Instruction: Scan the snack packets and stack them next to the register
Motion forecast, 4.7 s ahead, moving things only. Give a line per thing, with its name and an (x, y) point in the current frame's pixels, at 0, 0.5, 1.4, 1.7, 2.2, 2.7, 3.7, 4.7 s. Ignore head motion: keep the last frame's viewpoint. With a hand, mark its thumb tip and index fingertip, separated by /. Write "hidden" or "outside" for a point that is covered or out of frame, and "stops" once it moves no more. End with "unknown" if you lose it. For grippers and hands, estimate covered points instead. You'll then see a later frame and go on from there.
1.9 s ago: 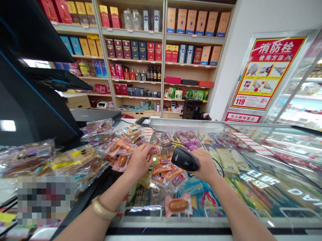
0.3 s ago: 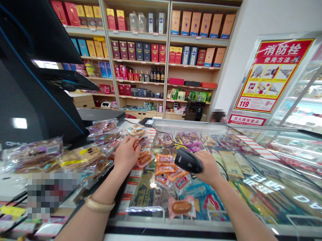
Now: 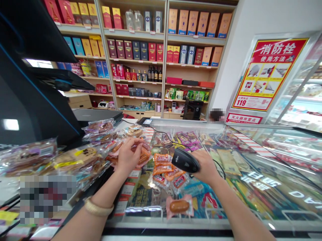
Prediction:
orange sausage packet: (142, 145) (159, 150) (163, 159) (163, 159) (163, 159) (163, 159) (163, 159) hidden
orange sausage packet: (144, 158) (144, 157) (145, 156) (146, 157) (145, 159) (147, 159) (154, 153) (161, 164)
orange sausage packet: hidden hidden hidden hidden hidden (139, 176) (139, 176) (144, 170)
left hand: (141, 144)/(142, 144) (151, 150)/(151, 151) (146, 157)/(145, 151) (145, 159)/(146, 154) (142, 161)/(146, 156) (143, 154)/(147, 152) (153, 149)/(154, 150) (141, 178)/(142, 171)

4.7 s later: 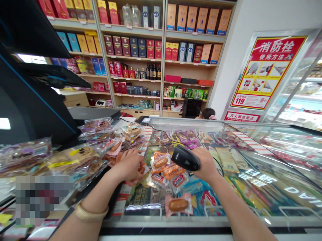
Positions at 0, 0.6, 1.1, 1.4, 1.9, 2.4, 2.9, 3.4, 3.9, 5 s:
orange sausage packet: (142, 169) (143, 150) (153, 155) (159, 154) (161, 156) (161, 156) hidden hidden hidden hidden
orange sausage packet: hidden hidden hidden hidden (137, 159) (139, 152) (149, 151) (154, 155) (161, 159) (161, 159)
orange sausage packet: hidden hidden hidden hidden hidden hidden (114, 146) (114, 146) hidden (148, 152)
left hand: (140, 177)/(140, 170) (149, 146)/(149, 148) (155, 152)/(152, 157) (158, 157)/(163, 152) (137, 174)/(143, 153) (137, 166)/(143, 152) (150, 149)/(143, 147) (154, 154)/(149, 152) (124, 144)/(120, 138) (151, 155)/(151, 145)

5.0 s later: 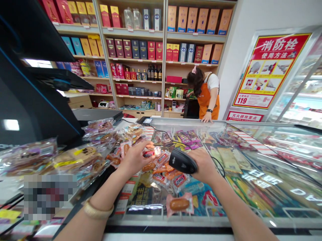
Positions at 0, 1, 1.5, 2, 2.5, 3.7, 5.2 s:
orange sausage packet: (149, 152) (161, 159) (161, 159) hidden hidden hidden hidden
orange sausage packet: (125, 150) (140, 151) (148, 151) (152, 155) (157, 158) (158, 160) hidden
orange sausage packet: hidden hidden hidden hidden (127, 156) (130, 157) (153, 155)
left hand: (153, 155)/(153, 145) (129, 152)/(132, 144) (153, 152)/(153, 148) (157, 157)/(157, 149) (155, 155)/(159, 149) (126, 152)/(125, 146) (152, 154)/(155, 150)

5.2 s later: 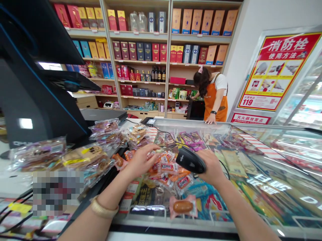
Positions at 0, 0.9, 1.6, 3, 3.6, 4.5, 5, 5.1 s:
orange sausage packet: (157, 155) (164, 159) hidden hidden hidden hidden hidden hidden
orange sausage packet: (130, 155) (143, 144) (156, 152) (163, 158) (163, 158) hidden hidden hidden
orange sausage packet: hidden hidden hidden (141, 152) (150, 144) (163, 155) stops
brown sausage in pink wrapper: (118, 161) (118, 161) (118, 161) (118, 161) (118, 161) (118, 161) (127, 152) (129, 150)
left hand: (156, 155)/(159, 150) (144, 153)/(147, 148) (155, 150)/(157, 146) (138, 154)/(137, 154) (154, 148)/(153, 143) (160, 152)/(161, 153) (123, 166)/(130, 158) (121, 167)/(128, 164)

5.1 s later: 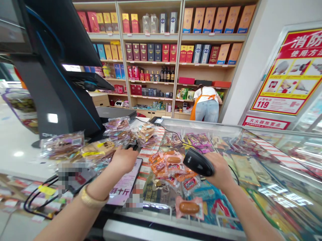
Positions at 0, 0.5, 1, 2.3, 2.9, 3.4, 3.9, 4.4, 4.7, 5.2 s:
black barcode scanner: (199, 163) (199, 163) (198, 162) (199, 163) (201, 156) (195, 149) (195, 150) stops
brown sausage in pink wrapper: (139, 148) (146, 141) (161, 142) (174, 161) stops
clear packet of tan snack: (145, 130) (145, 130) (145, 130) (146, 130) (145, 129) (162, 137) (166, 140) (171, 146) stops
left hand: (130, 163)/(136, 161) (151, 143)/(146, 140) (164, 146)/(163, 141) (147, 134)/(141, 130) (147, 133)/(144, 139) (155, 137)/(152, 141) (160, 138)/(156, 142) (160, 144)/(163, 140) (145, 139)/(140, 131) (145, 139)/(141, 130)
right hand: (201, 166)/(198, 162) (200, 165)/(199, 163) (201, 167)/(198, 161) (200, 166)/(199, 161) (205, 160)/(202, 155) (198, 155)/(196, 150) (197, 157)/(196, 151) stops

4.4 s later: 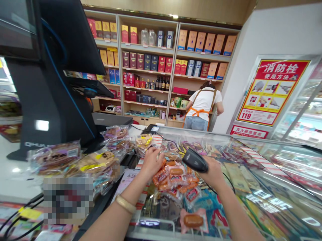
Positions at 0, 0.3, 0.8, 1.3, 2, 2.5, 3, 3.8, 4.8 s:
clear snack packet with yellow label: (144, 141) (145, 141) (145, 140) (173, 144) (175, 158) (175, 158) (175, 158) hidden hidden
clear snack packet with yellow label: hidden hidden hidden (145, 144) (145, 144) (145, 144) (152, 140) (171, 153) (172, 160)
left hand: (161, 154)/(162, 150) (145, 148)/(140, 140) (144, 148)/(140, 138) (163, 152)/(164, 141) (160, 155)/(162, 147) (146, 151)/(143, 145) (148, 145)/(145, 139) (165, 154)/(164, 148) (145, 153)/(146, 148)

